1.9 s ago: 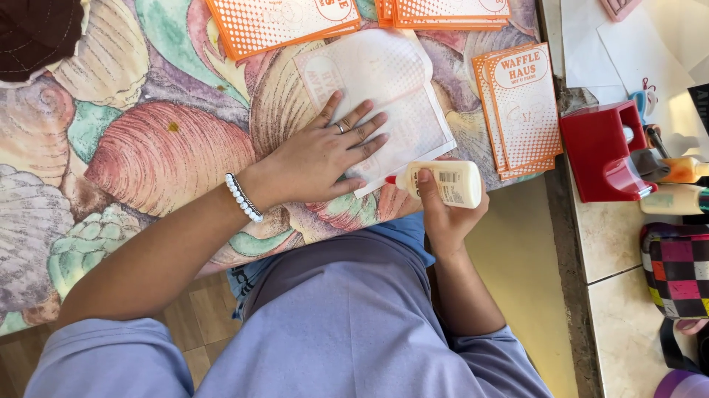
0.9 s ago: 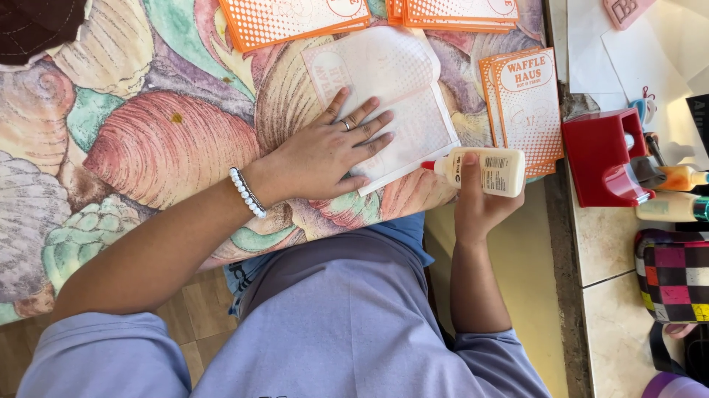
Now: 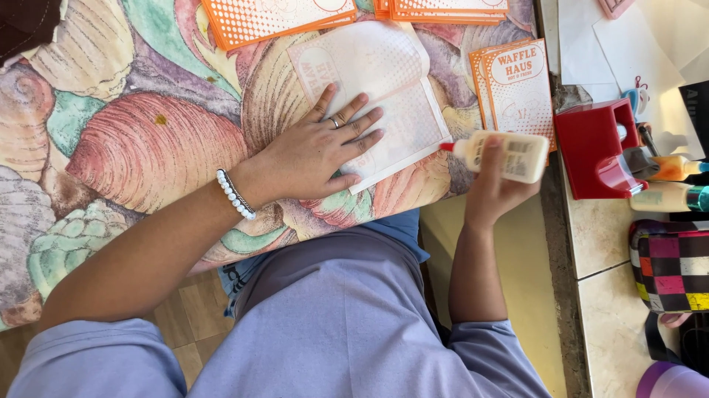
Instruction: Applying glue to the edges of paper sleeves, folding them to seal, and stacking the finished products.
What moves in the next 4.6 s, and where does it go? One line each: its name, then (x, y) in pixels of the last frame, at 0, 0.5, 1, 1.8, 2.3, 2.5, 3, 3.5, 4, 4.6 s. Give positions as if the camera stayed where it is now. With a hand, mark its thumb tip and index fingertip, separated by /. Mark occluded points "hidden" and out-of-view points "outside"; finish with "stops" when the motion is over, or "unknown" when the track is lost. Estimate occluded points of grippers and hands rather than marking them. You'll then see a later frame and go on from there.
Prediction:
white glue bottle with red tip: (503, 155) (467, 173) (464, 173) (618, 254) (609, 257) (605, 254) (621, 268) stops
orange and white paper sleeve: (372, 102) (373, 101) (373, 101) (370, 104) (375, 106) (376, 110) (386, 140) (400, 155) (404, 158) (411, 158)
left hand: (357, 179)/(382, 134) (357, 179)/(383, 135) (358, 179)/(383, 134) (348, 95)/(306, 16) (343, 114)/(298, 46) (334, 102)/(292, 16) (309, 158)/(361, 123) (350, 212)/(404, 192) (346, 241)/(418, 235) (398, 166)/(395, 111)
right hand: (497, 136)/(502, 138) (453, 155)/(465, 159) (452, 154)/(458, 161) (616, 238)/(652, 257) (613, 244)/(620, 269) (606, 252)/(622, 279) (684, 277)/outside (647, 250)/(693, 254) (601, 226)/(634, 224) (468, 180)/(501, 159)

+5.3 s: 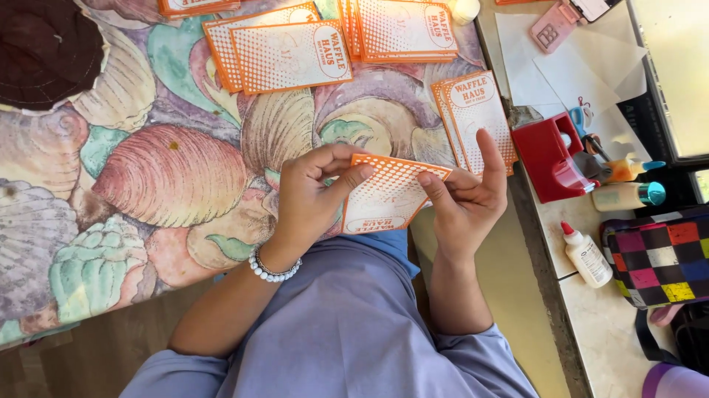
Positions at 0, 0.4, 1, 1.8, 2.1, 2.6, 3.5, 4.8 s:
orange and white paper sleeve: (390, 192) (394, 194) (395, 192) (370, 178) (364, 183) (366, 182) (387, 179) (303, 135)
left hand: (372, 169)/(369, 152) (365, 163)/(370, 161) (362, 167)/(365, 170) (335, 165)/(340, 166) (344, 175)/(356, 178) (315, 162)/(320, 160) (321, 159)/(320, 155) (259, 149)/(259, 151)
right hand: (423, 178)/(488, 136) (436, 177)/(481, 141) (441, 174)/(478, 144) (414, 157)/(420, 150) (371, 169)/(380, 168) (402, 183)/(435, 120) (442, 165)/(491, 116) (394, 205)/(422, 111)

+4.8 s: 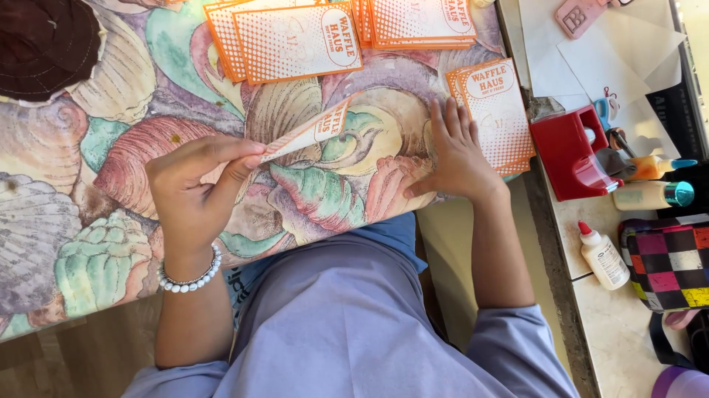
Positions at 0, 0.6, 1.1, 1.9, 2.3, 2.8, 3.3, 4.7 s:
orange and white paper sleeve: (307, 135) (320, 175) (342, 172) (366, 176) (366, 175) (368, 174) (389, 193) (499, 124)
left hand: (260, 149)/(261, 151) (262, 163)/(261, 166) (267, 159)/(264, 157) (338, 226)/(337, 178) (339, 226)/(335, 179) (340, 225)/(330, 170) (376, 259)/(366, 208) (482, 148)/(465, 112)
right hand: (402, 203)/(434, 103) (410, 159)/(430, 80) (404, 150)/(446, 97) (342, 187)/(332, 163) (398, 151)/(384, 130) (440, 150)/(431, 134) (406, 224)/(443, 184) (504, 128)/(535, 117)

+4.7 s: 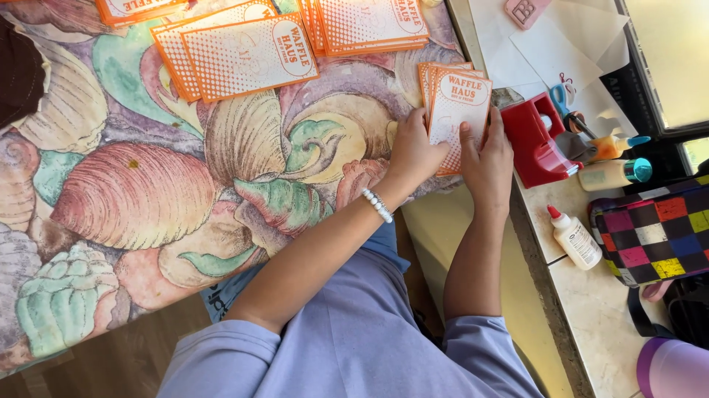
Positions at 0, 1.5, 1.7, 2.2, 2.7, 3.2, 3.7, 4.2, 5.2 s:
orange and white paper sleeve: (459, 119) (429, 118) (434, 120) hidden hidden hidden hidden hidden hidden
stack of orange and white paper sleeves: (452, 117) (431, 106) (433, 109) (420, 107) (429, 114) (428, 107) (429, 110) (392, 28) (363, 8)
left hand: (445, 144)/(426, 111) (422, 137)/(395, 77) (391, 117)/(407, 95) (374, 95)/(386, 103) (403, 116)/(388, 109) (388, 121)/(396, 102) (396, 133)/(386, 111) (353, 24)/outside (235, 107)/(201, 27)
right hand: (464, 123)/(493, 109) (421, 140)/(449, 91) (441, 127)/(475, 97) (507, 151)/(505, 149) (442, 124)/(471, 93) (429, 120)/(458, 90) (405, 138)/(416, 106) (433, 25)/(442, 5) (285, 58)/(286, 32)

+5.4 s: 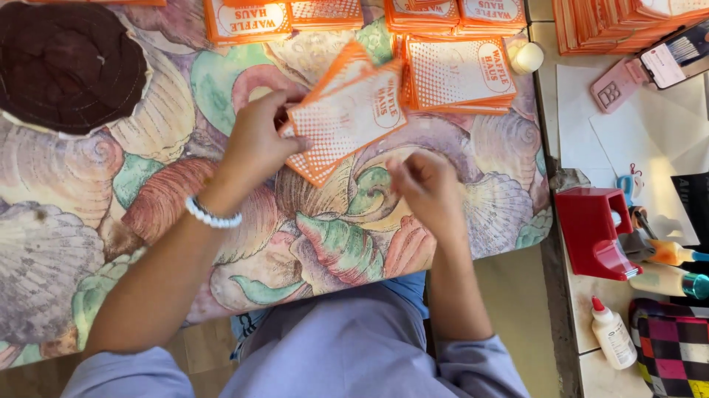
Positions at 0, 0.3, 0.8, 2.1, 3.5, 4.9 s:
orange and white paper sleeve: (348, 115) (369, 151) (378, 174) (368, 142) (459, 155) (469, 186)
orange and white paper sleeve: hidden hidden (333, 183) (327, 162) (415, 176) (416, 157)
orange and white paper sleeve: hidden hidden (307, 183) (308, 163) (354, 161) (346, 158)
orange and white paper sleeve: hidden hidden (295, 190) (285, 174) (277, 173) (277, 173)
orange and white paper sleeve: hidden (270, 154) (281, 156) (197, 173) stops
left hand: (316, 148)/(307, 98) (336, 227)/(318, 196) (319, 217)/(305, 197) (261, 209)/(268, 157) (334, 224)/(358, 201) (409, 232)/(431, 215)
right hand: (385, 162)/(389, 170) (357, 181)/(366, 178) (361, 201)/(367, 189) (364, 164)/(365, 156) (450, 175)/(473, 199) (452, 241)/(451, 232)

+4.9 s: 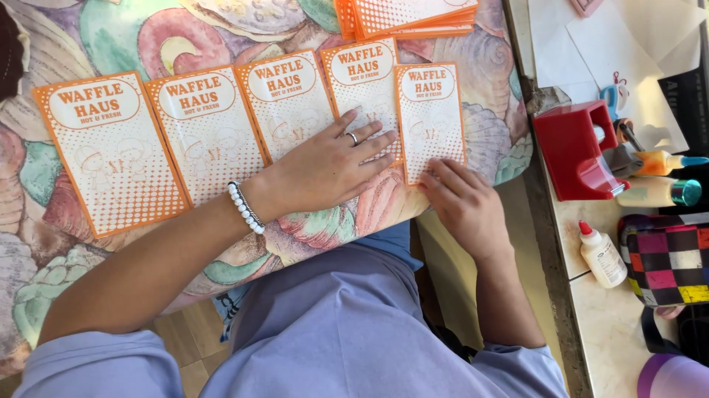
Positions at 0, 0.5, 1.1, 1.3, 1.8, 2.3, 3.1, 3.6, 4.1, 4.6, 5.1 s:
orange and white paper sleeve: (430, 123) (432, 131) (432, 146) (471, 133) (463, 110) stops
orange and white paper sleeve: (364, 97) (366, 93) (366, 93) (370, 92) (377, 109) (348, 134) (396, 109) stops
orange and white paper sleeve: (290, 111) (290, 111) (290, 111) (290, 111) (290, 111) (290, 111) (290, 111) (289, 120) (315, 140) (299, 119) (308, 153)
left hand: (371, 183)/(393, 161) (380, 182)/(400, 163) (438, 173)/(422, 170) (413, 164)/(415, 136) (324, 146)/(339, 130) (365, 152)/(363, 155) (245, 118)/(248, 94) (265, 158)/(281, 132) (305, 148)/(301, 141) (245, 142)/(222, 98) (291, 155)/(295, 152)
right hand: (421, 186)/(418, 177) (408, 194)/(413, 183) (450, 188)/(476, 169) (490, 169)/(479, 174) (377, 168)/(368, 155) (398, 174)/(401, 151) (349, 200)/(369, 152) (309, 174)/(287, 153) (332, 159)/(345, 117) (335, 159)/(335, 153) (327, 179)/(330, 175)

